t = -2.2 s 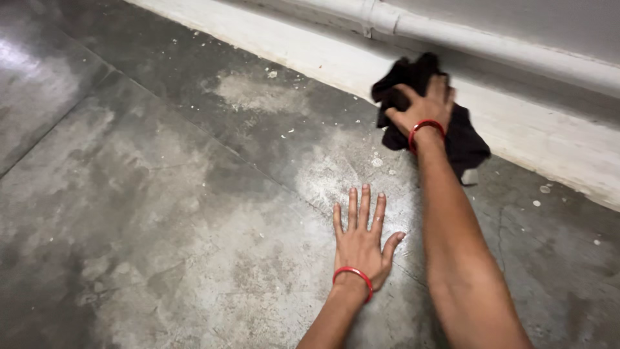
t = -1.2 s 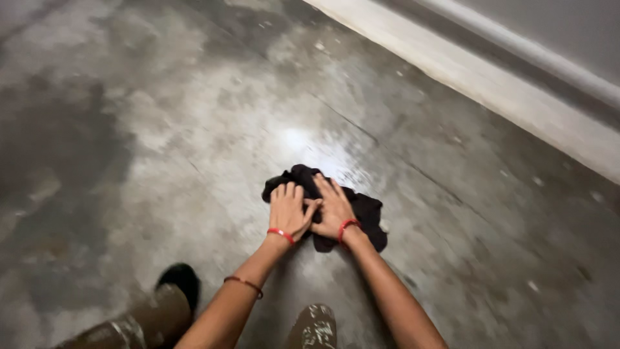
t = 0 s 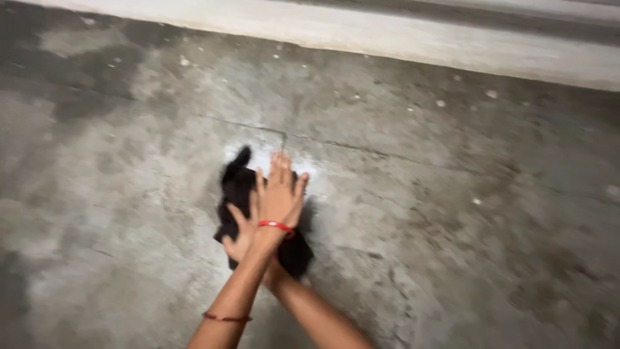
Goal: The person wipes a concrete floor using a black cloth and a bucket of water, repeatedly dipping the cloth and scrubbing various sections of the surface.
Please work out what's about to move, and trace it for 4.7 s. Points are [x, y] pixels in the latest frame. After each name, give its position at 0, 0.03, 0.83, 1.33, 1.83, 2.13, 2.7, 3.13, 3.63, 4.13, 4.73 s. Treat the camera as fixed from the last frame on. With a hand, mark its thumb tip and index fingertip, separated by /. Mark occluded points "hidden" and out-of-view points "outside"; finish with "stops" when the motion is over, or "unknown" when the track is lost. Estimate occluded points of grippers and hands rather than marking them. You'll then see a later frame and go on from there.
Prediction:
black cloth: [260, 221] [248, 210] [534, 137] [367, 182] [181, 217] [207, 239] outside outside [296, 267] outside outside
left hand: [308, 179]/[290, 156] [294, 175]/[274, 153] [270, 161]/[272, 128] [272, 159]/[269, 126] [252, 134]/[240, 131] [309, 188]/[300, 182] outside outside [318, 315]/[325, 276] outside outside
right hand: [230, 235]/[237, 203] [217, 229]/[219, 196] [520, 132]/[545, 119] [346, 176]/[361, 148] [154, 233]/[143, 202] [188, 254]/[198, 222] outside outside [269, 271]/[293, 246] outside/[528, 342] outside

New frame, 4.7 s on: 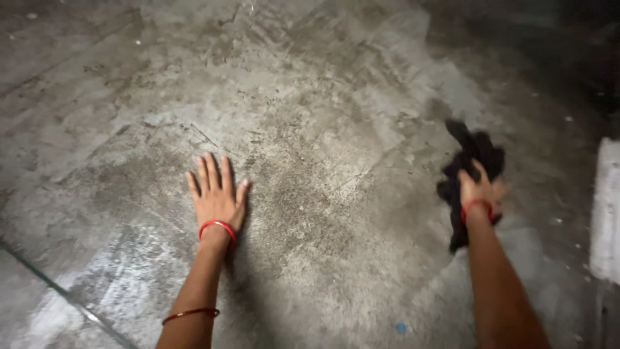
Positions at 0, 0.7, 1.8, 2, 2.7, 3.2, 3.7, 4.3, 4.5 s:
black cloth: [471, 179] [140, 294] outside [314, 335] [516, 232] [570, 328] outside [575, 298] [545, 346]
left hand: [245, 180]/[220, 154] [38, 290]/[11, 274] [298, 245]/[284, 216] [329, 253]/[316, 220] [485, 315]/[482, 276] [469, 334]/[466, 299] [423, 322]/[424, 285] [462, 336]/[461, 291] [448, 339]/[446, 296]
right hand: [459, 172]/[477, 162] [90, 332]/[90, 285] [402, 316]/[444, 316] [276, 299]/[308, 273] [507, 231]/[527, 213] [558, 321]/[590, 312] [539, 336]/[601, 344] [547, 298]/[589, 286] outside/[549, 343]

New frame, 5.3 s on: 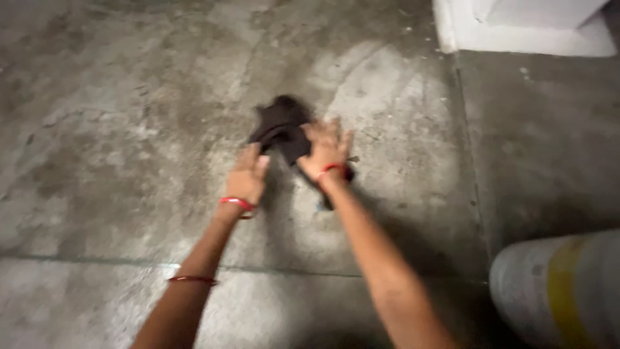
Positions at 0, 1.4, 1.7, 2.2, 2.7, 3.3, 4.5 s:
black cloth: [295, 141] [246, 142] outside outside outside outside outside
left hand: [264, 158]/[255, 144] [188, 104]/[189, 100] [614, 71]/outside outside [613, 325]/[597, 302] outside outside
right hand: [300, 158]/[307, 125] [262, 119]/[271, 122] outside outside outside outside outside

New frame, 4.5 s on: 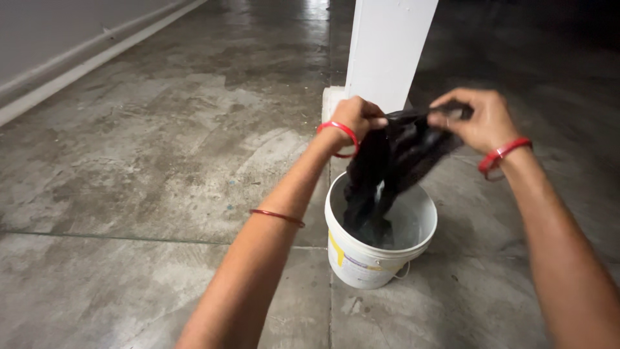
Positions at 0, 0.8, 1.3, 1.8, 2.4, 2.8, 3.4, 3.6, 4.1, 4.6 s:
black cloth: [392, 165] [379, 213] [379, 220] [410, 138] [407, 188] [369, 181] [373, 181] [394, 161] [380, 175] [366, 191]
left hand: [382, 127]/[375, 122] [360, 162]/[363, 153] [369, 202]/[367, 199] [387, 188]/[381, 176] [421, 196]/[435, 185] [341, 163]/[343, 170] [369, 188]/[363, 191] [362, 132]/[371, 144] [406, 165]/[389, 183] [409, 172]/[400, 166]
right hand: [434, 116]/[438, 105] [411, 214]/[408, 197] [379, 217]/[375, 200] [449, 76]/[454, 64] [381, 176]/[377, 167] [383, 156]/[387, 163] [387, 158]/[390, 160] [395, 153]/[396, 160] [356, 201]/[358, 201] [352, 229]/[341, 206]

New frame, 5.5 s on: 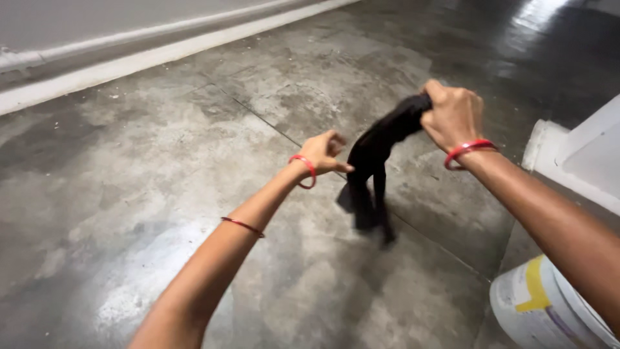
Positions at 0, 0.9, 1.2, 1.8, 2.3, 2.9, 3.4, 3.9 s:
black cloth: [376, 160] [222, 198] [229, 212] [167, 214] [331, 150] [470, 277] [234, 192] [242, 223]
left hand: [350, 170]/[341, 142] [224, 226]/[235, 213] [183, 232]/[179, 210] [128, 185]/[116, 183] [272, 178]/[262, 160] [272, 188]/[264, 169] [191, 187]/[182, 181] [250, 186]/[245, 188]
right hand: [428, 105]/[422, 95] [285, 229]/[281, 218] [224, 203]/[228, 178] [139, 221]/[126, 204] [325, 134]/[331, 125] [467, 250]/[494, 257] [206, 187]/[209, 167] [239, 223]/[239, 210]

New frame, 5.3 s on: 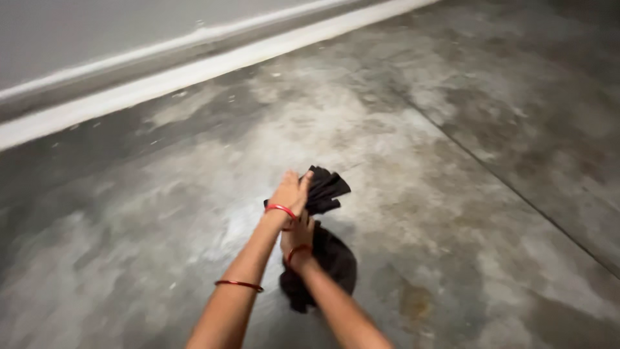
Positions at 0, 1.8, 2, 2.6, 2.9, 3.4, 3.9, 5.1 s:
black cloth: [315, 238] [251, 112] [197, 151] [325, 94] [364, 133] [200, 165] [319, 135] [103, 122]
left hand: [307, 178]/[291, 174] [191, 164]/[178, 150] [185, 175]/[170, 164] [185, 163]/[170, 149] [186, 164]/[170, 150] [165, 151]/[155, 148] [192, 130]/[179, 121] [114, 120]/[93, 129]
right hand: [283, 227]/[286, 216] [255, 95]/[231, 93] [179, 157]/[166, 145] [306, 91]/[307, 83] [343, 124]/[348, 114] [177, 164]/[168, 153] [312, 124]/[316, 108] [87, 138]/[81, 128]

